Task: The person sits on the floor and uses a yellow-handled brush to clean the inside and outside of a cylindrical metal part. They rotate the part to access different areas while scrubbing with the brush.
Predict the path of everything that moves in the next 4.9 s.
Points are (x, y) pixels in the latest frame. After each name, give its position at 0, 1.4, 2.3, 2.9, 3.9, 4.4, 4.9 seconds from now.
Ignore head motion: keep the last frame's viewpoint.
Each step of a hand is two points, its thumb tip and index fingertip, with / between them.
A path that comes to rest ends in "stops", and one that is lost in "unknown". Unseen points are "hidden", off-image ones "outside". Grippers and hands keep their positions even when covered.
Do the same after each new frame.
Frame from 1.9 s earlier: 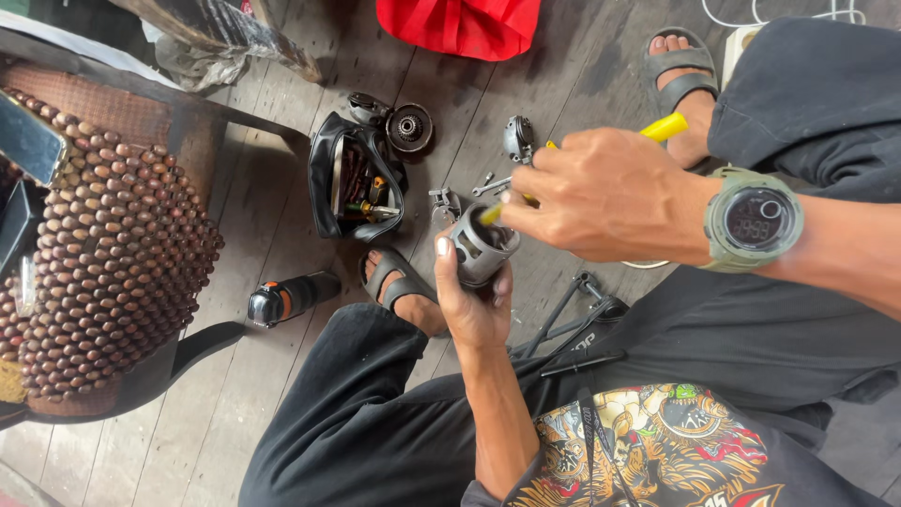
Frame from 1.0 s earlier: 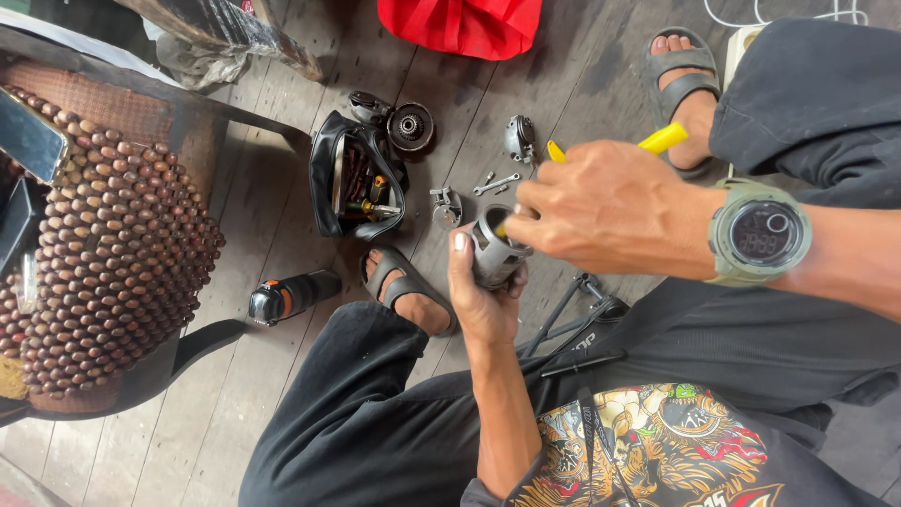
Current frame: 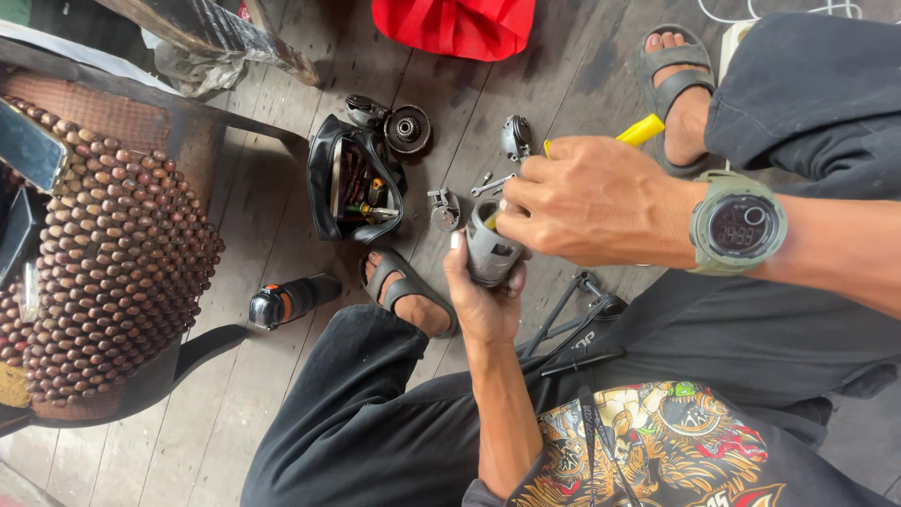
gray cylindrical metal housing: (493, 245) (474, 239) stops
yellow-handled brush: (570, 177) (556, 200) (487, 203) (479, 229) (485, 233) stops
left hand: (454, 235)/(505, 221) (438, 235)/(474, 226) stops
right hand: (532, 203)/(541, 219) (564, 190)/(570, 216) (470, 221)/(475, 201) (480, 238)/(472, 228) (481, 248)/(483, 233) stops

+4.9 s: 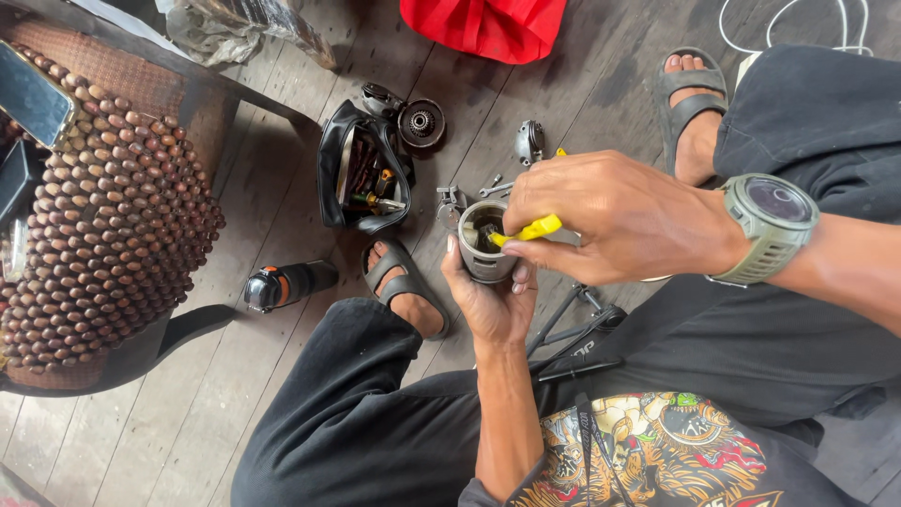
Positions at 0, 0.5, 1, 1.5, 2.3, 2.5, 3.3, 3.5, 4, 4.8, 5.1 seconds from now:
gray cylindrical metal housing: (489, 242) (486, 243) (481, 243) (483, 242) (478, 243) (482, 245) (482, 246) (489, 244) (485, 245) (477, 255) (478, 258)
yellow-handled brush: (521, 232) (550, 218) (553, 207) (521, 235) (548, 211) (556, 208) (526, 244) (569, 214) (582, 177) (583, 191) (571, 246)
left hand: (452, 236)/(492, 228) (449, 241)/(488, 225) (446, 237)/(490, 222) (448, 238)/(490, 224) (443, 238)/(491, 221) (444, 240)/(484, 227) (463, 266)/(468, 217) (468, 271)/(465, 219) (468, 276)/(459, 218) (451, 277)/(473, 219) (450, 276)/(480, 212)
right hand: (512, 249)/(514, 234) (532, 238)/(532, 210) (530, 219)/(538, 201) (510, 257)/(512, 239) (531, 227)/(536, 202) (532, 224)/(542, 202) (507, 265)/(512, 246) (540, 220)/(546, 208) (545, 173)/(559, 176) (558, 209)/(564, 181) (555, 266)/(548, 240)

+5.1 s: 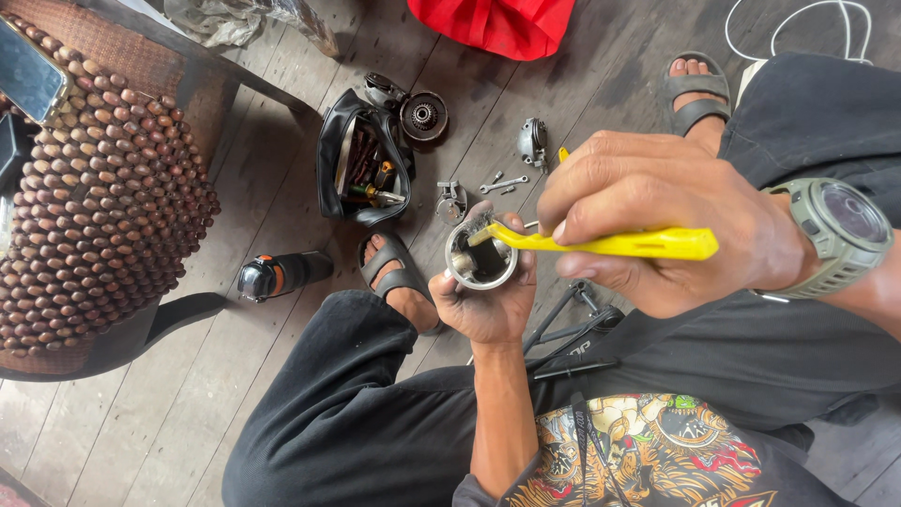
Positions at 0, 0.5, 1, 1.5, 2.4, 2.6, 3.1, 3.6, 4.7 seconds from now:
yellow-handled brush: (587, 244) (560, 282) (611, 266) (529, 273) (556, 279) (540, 280) (560, 272) (574, 261) (573, 287)
left hand: (452, 271)/(485, 207) (459, 275)/(489, 209) (452, 272)/(482, 206) (457, 259)/(505, 209) (453, 247)/(512, 219) (449, 249)/(506, 226) (449, 245)/(508, 223) (453, 250)/(502, 240) (447, 256)/(512, 228)
right hand: (571, 263)/(564, 236) (541, 309)/(543, 285) (586, 289)/(593, 252) (520, 292)/(526, 275) (547, 306)/(552, 279) (558, 294)/(536, 283) (554, 296)/(555, 267) (586, 283)/(561, 254) (607, 323)/(559, 287)

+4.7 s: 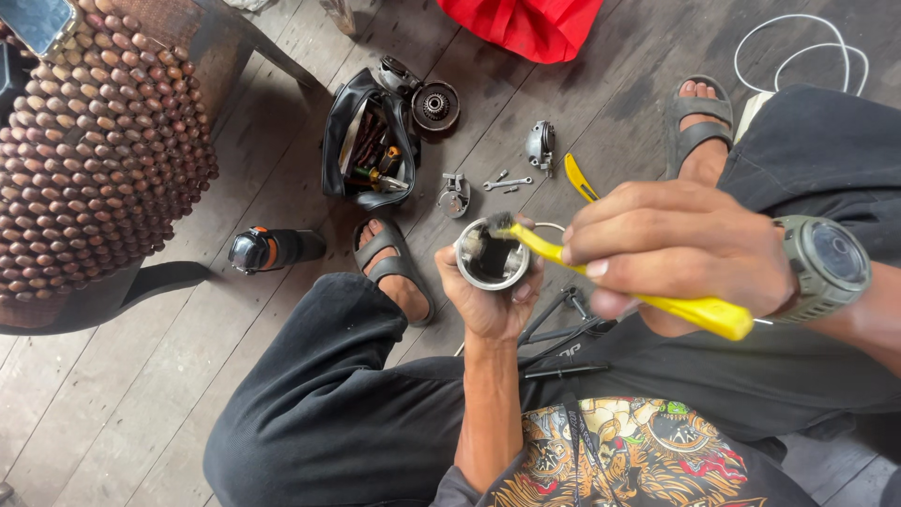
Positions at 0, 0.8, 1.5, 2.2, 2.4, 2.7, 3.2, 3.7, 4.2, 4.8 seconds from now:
gray cylindrical metal housing: (493, 255) (496, 255) (491, 244) (492, 240) (491, 236) (491, 233) (489, 238) (479, 237) (487, 238) (490, 232)
yellow-handled brush: (612, 276) (566, 290) (570, 279) (625, 227) (589, 244) (559, 261) (538, 265) (637, 181) (622, 200) (598, 221)
left hand: (459, 244)/(528, 223) (455, 244)/(527, 218) (458, 238)/(519, 220) (456, 255)/(479, 210) (458, 253)/(473, 209) (463, 252)/(470, 214) (456, 258)/(474, 218) (426, 250)/(443, 216) (467, 270)/(461, 209) (439, 240)/(461, 211)
right hand: (645, 313)/(597, 275) (561, 309)/(560, 290) (561, 304)/(558, 280) (611, 235)/(632, 217) (571, 249)/(581, 237) (543, 275)/(542, 251) (528, 286)/(524, 265) (613, 187)/(632, 167) (602, 208)/(608, 187) (590, 253)/(580, 225)

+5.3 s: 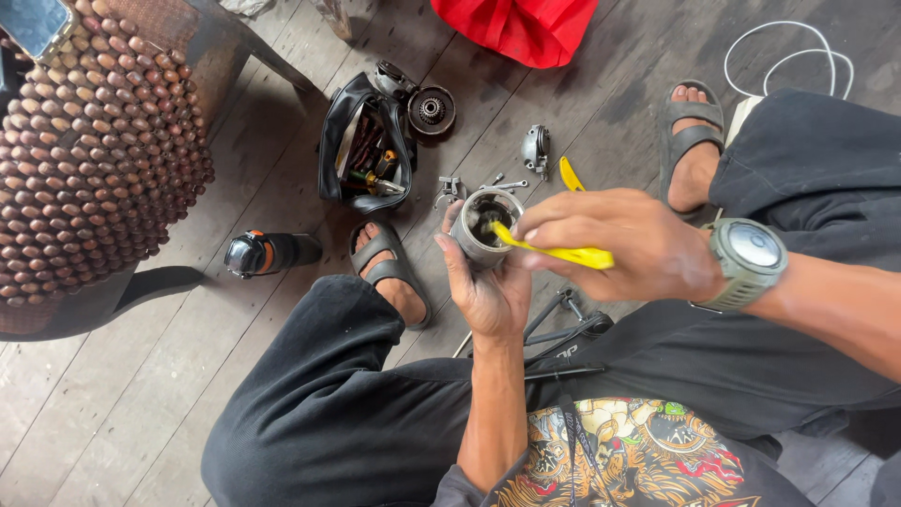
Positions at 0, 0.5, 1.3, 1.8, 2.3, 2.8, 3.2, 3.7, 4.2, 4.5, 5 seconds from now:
gray cylindrical metal housing: (487, 228) (483, 227) (497, 229) (488, 237) (487, 238) (486, 236) (487, 236) (484, 234) (477, 223) (493, 218) (520, 233)
yellow-handled brush: (543, 246) (570, 221) (556, 225) (560, 247) (565, 242) (559, 229) (573, 205) (583, 202) (610, 163) (587, 180) (583, 180)
left hand: (436, 239)/(458, 209) (432, 239)/(456, 205) (471, 246)/(469, 213) (460, 262)/(455, 227) (462, 262)/(453, 240) (461, 257)/(450, 235) (466, 257)/(452, 239) (456, 256)/(445, 233) (445, 246)/(445, 201) (468, 252)/(462, 207) (527, 256)/(500, 205)
right hand: (535, 270)/(530, 244) (551, 238)/(554, 221) (544, 243)/(538, 221) (546, 264)/(540, 239) (546, 250)/(539, 229) (547, 237)/(544, 219) (561, 207)/(562, 192) (566, 215)/(569, 189) (591, 168)/(611, 146) (557, 195)/(599, 162) (550, 203)/(551, 188)

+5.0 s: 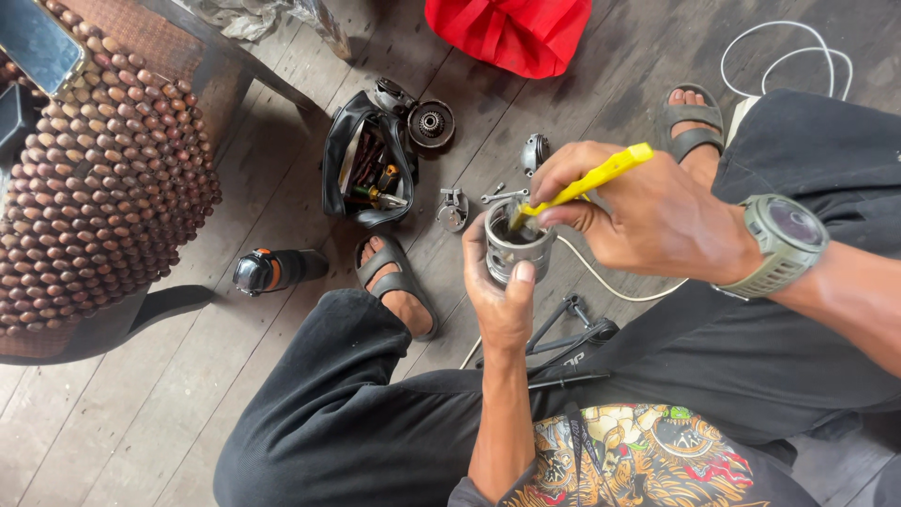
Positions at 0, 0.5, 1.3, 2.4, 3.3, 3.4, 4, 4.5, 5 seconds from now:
gray cylindrical metal housing: (517, 242) (515, 248) (515, 257) (508, 254) (508, 256) (506, 257) (511, 258) (517, 260) (519, 261)
yellow-handled brush: (576, 189) (572, 183) (596, 182) (575, 223) (606, 207) (677, 126) (642, 176) (580, 229) (575, 238)
left hand: (524, 266)/(496, 215) (550, 262)/(495, 235) (553, 272)/(496, 251) (543, 264)/(492, 249) (542, 269)/(489, 251) (540, 275)/(489, 256) (502, 288)/(517, 228) (487, 282)/(526, 236) (498, 284)/(531, 238)
right hand: (544, 212)/(544, 198) (541, 214)/(546, 193) (549, 207)/(557, 188) (537, 242)/(539, 227) (584, 227)/(556, 207) (592, 131)/(619, 120) (575, 207)/(590, 181) (547, 242)/(545, 235) (561, 245)/(547, 246)

